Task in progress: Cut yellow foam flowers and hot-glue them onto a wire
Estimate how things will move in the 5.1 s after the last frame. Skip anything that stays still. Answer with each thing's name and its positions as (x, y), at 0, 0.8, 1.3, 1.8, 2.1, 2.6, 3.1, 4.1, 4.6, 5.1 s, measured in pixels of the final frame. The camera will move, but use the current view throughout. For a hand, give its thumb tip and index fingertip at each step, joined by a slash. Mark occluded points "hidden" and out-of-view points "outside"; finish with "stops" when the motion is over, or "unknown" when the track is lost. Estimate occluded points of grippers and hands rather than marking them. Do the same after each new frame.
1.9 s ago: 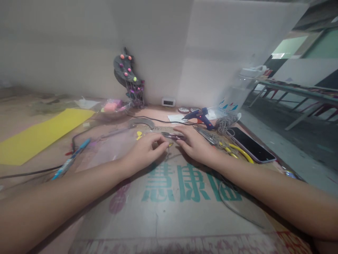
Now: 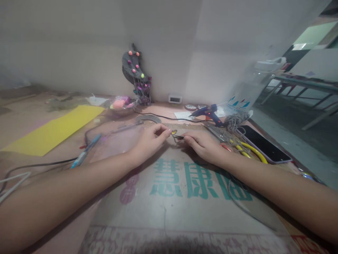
small yellow foam flower: (174, 132) (177, 136) (177, 137) (177, 139) (174, 134) (177, 137) (177, 138) (179, 142) stops
pink thread snips: (181, 139) (182, 139) (182, 140) (181, 141) (179, 143) (181, 140) (181, 141) (179, 147) stops
left hand: (171, 131)/(169, 136) (173, 135)/(172, 140) (174, 135)/(173, 141) (175, 136)/(174, 142) (171, 133)/(171, 139) (174, 135)/(173, 140) (174, 136)/(173, 141) (177, 139)/(175, 145) (177, 145)/(176, 147) (176, 144)/(176, 146)

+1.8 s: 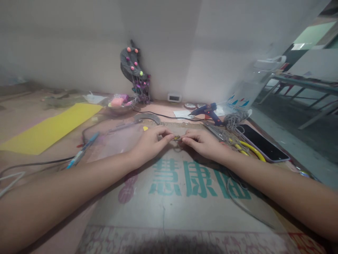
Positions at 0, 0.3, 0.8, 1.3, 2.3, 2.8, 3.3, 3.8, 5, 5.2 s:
left hand: (174, 135)/(173, 141) (171, 132)/(170, 137) (173, 134)/(172, 139) (173, 135)/(172, 140) (176, 138)/(174, 144) (177, 144)/(175, 146) (175, 143)/(175, 145) stops

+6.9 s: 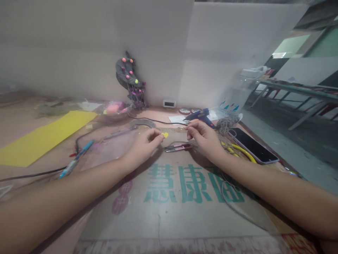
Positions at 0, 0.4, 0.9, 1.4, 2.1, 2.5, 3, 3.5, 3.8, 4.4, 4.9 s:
small yellow foam flower: (166, 135) (167, 137) (168, 136) (168, 138) (169, 140) (165, 134) (162, 132) stops
blue hot glue gun: (200, 116) (200, 116) (200, 113) (200, 119) (198, 115) (204, 110) (192, 131) (190, 133) stops
left hand: (165, 135)/(162, 141) (167, 137)/(163, 144) (166, 137)/(164, 144) (167, 138)/(165, 144) (169, 140)/(165, 146) (164, 135)/(162, 142) (160, 133)/(158, 139) stops
right hand: (189, 127)/(187, 131) (199, 111)/(201, 124) (203, 119)/(208, 113) (203, 122)/(205, 119) (201, 121)/(201, 116) (195, 117)/(195, 120) (185, 137)/(186, 140) (184, 138)/(180, 134) (182, 139)/(180, 136) stops

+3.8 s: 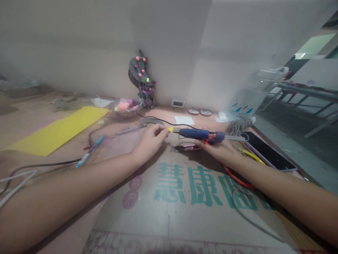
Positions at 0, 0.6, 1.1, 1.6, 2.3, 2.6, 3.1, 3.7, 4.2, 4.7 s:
small yellow foam flower: (171, 129) (172, 130) (171, 130) (171, 130) (174, 132) (175, 133) stops
pink thread snips: (186, 148) (186, 148) (186, 148) (186, 148) (186, 148) (186, 148) (186, 148) (191, 157) (191, 161) (191, 161)
blue hot glue gun: (200, 134) (199, 135) (199, 135) (200, 134) (205, 117) (208, 117) stops
left hand: (169, 130)/(167, 135) (168, 130)/(167, 136) (169, 130)/(168, 136) (170, 131)/(169, 136) (172, 132)/(170, 137) (173, 133)/(170, 139) (173, 134)/(171, 139) stops
right hand: (193, 140)/(190, 137) (192, 141)/(189, 137) (192, 140)/(190, 137) (192, 138)/(191, 135) (203, 123)/(204, 117) (209, 124)/(209, 120) (221, 114)/(224, 113) (192, 146)/(190, 145) (193, 141)/(190, 141) (187, 147)/(181, 145)

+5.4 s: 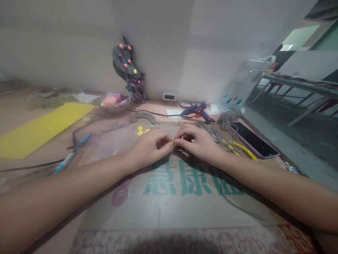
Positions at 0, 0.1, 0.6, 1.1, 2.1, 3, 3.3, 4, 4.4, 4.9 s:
small yellow foam flower: (174, 143) (174, 143) (173, 143) (174, 146) (165, 129) (173, 140) (171, 136) (171, 137) (172, 139) (172, 139)
left hand: (171, 143)/(170, 147) (172, 143)/(170, 148) (171, 144)/(169, 148) (171, 146)/(168, 150) (164, 129)/(162, 133) (171, 139)/(169, 144) (170, 135)/(168, 139) (168, 136)/(168, 141) stops
right hand: (175, 140)/(176, 142) (175, 139)/(176, 142) (175, 140)/(176, 143) (176, 146)/(175, 149) (181, 136)/(180, 138) (176, 141)/(168, 125) (177, 137)/(176, 138) (176, 139)/(177, 141) (176, 138)/(175, 140) (176, 142)/(176, 142)

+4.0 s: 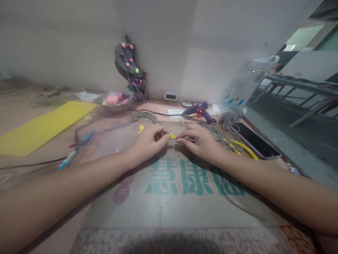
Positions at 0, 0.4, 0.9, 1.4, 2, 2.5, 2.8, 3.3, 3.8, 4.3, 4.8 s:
pink thread snips: (181, 149) (181, 149) (181, 149) (181, 149) (181, 149) (181, 149) (181, 149) (181, 149) (181, 149) (187, 141) (202, 120)
left hand: (170, 135)/(169, 141) (171, 137)/(170, 142) (170, 137)/(169, 142) (171, 139)/(170, 143) (175, 143)/(171, 146) (173, 141)/(171, 146) (173, 137)/(172, 145) (173, 137)/(170, 142) (171, 136)/(169, 140) stops
right hand: (178, 138)/(178, 141) (177, 138)/(176, 140) (178, 141)/(177, 142) (177, 140)/(179, 141) (176, 140)/(177, 142) (176, 141)/(176, 142) (178, 139)/(178, 141) (178, 138)/(176, 141) (198, 116)/(193, 120) (197, 146)/(186, 143) (209, 123)/(196, 117)

